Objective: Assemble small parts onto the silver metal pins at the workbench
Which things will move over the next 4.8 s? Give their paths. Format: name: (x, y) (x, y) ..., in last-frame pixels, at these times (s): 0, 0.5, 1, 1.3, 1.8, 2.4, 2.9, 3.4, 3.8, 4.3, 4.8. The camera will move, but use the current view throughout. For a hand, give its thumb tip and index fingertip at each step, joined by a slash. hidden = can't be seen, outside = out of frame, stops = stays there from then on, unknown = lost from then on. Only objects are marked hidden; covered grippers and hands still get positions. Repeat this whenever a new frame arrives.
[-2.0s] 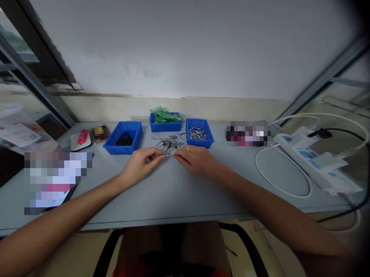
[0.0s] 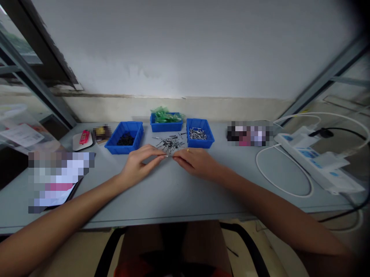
right hand: (175, 159)/(173, 158) (175, 160)/(172, 159) (176, 159)/(173, 158) (176, 158)/(173, 158) (176, 158)/(174, 158) (176, 158)/(174, 159) (176, 157)/(174, 158) (172, 163)/(171, 163) (174, 161)/(170, 160) (179, 153)/(178, 153) (173, 161)/(172, 161)

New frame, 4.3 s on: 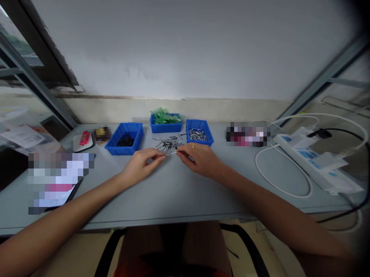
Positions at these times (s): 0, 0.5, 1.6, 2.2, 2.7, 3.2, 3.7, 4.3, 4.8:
right hand: (179, 154)/(177, 154) (173, 162)/(172, 162) (175, 159)/(173, 159) (177, 156)/(176, 158) (175, 160)/(175, 162) (176, 157)/(174, 157) (176, 156)/(174, 157) (178, 155)/(175, 155) (177, 157)/(176, 158)

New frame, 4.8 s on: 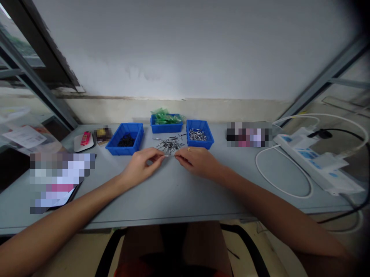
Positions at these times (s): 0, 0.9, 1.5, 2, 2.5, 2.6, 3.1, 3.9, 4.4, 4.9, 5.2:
silver metal pin: (169, 156) (170, 156) (170, 154) (170, 155) (178, 156) (176, 159) hidden hidden hidden hidden hidden
left hand: (163, 158)/(164, 159) (163, 158)/(165, 157) (163, 157)/(164, 159) (164, 157)/(164, 160) (164, 157)/(163, 161) (164, 157)/(163, 161) (164, 161)/(165, 158) (163, 165)/(164, 162) stops
right hand: (177, 158)/(176, 158) (177, 158)/(177, 159) (179, 154)/(176, 154) (177, 156)/(178, 157) (179, 158)/(174, 156) (178, 160)/(174, 160) (192, 137)/(195, 136) (174, 165)/(172, 156) (176, 162)/(177, 158) (180, 158)/(180, 157) (183, 155)/(184, 157)

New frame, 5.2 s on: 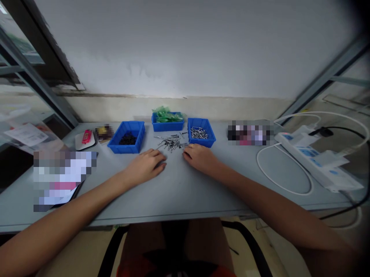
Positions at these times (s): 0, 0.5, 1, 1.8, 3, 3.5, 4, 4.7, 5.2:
silver metal pin: hidden hidden (183, 149) (177, 156) (172, 156) (172, 163) (169, 158) (172, 153) (172, 156)
left hand: (165, 164)/(166, 162) (165, 165)/(165, 163) (165, 165)/(165, 162) (167, 161)/(166, 162) (167, 159)/(169, 158) (171, 165)/(172, 163) (167, 161)/(167, 160) (165, 156)/(166, 155) (166, 158)/(167, 156)
right hand: (184, 153)/(185, 155) (182, 156)/(183, 155) (188, 152)/(186, 151) (179, 158)/(176, 160) (178, 158)/(177, 158) (173, 166)/(174, 167) (177, 158)/(175, 158) (180, 155)/(178, 156) (178, 159)/(177, 161)

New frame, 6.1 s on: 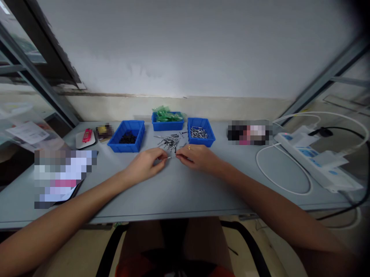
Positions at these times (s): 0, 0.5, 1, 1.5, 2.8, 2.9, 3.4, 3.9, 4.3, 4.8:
silver metal pin: (171, 158) (178, 157) (183, 147) (184, 146) hidden hidden hidden hidden hidden hidden
left hand: (165, 160)/(166, 161) (163, 153)/(163, 154) (164, 155)/(166, 143) (165, 162)/(167, 159) (166, 161)/(167, 162) (165, 160)/(166, 162) (166, 158)/(167, 159) (164, 155)/(166, 156) stops
right hand: (179, 156)/(177, 158) (178, 160)/(175, 156) (183, 148)/(182, 147) (187, 145)/(188, 146) (177, 159)/(174, 159) (178, 159)/(174, 158) (177, 160)/(176, 159) (179, 158)/(177, 160) (179, 160)/(177, 161) (180, 155)/(180, 157)

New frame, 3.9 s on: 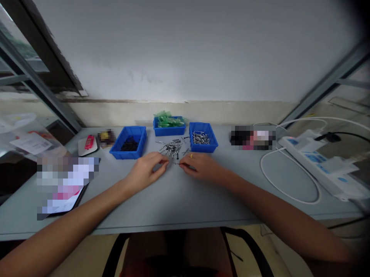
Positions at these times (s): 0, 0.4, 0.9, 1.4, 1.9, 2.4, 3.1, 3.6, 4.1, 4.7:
left hand: (166, 163)/(167, 164) (166, 163)/(167, 165) (166, 162)/(167, 163) (166, 162)/(166, 162) (165, 161)/(166, 161) (163, 158)/(165, 156) (164, 162)/(166, 160) stops

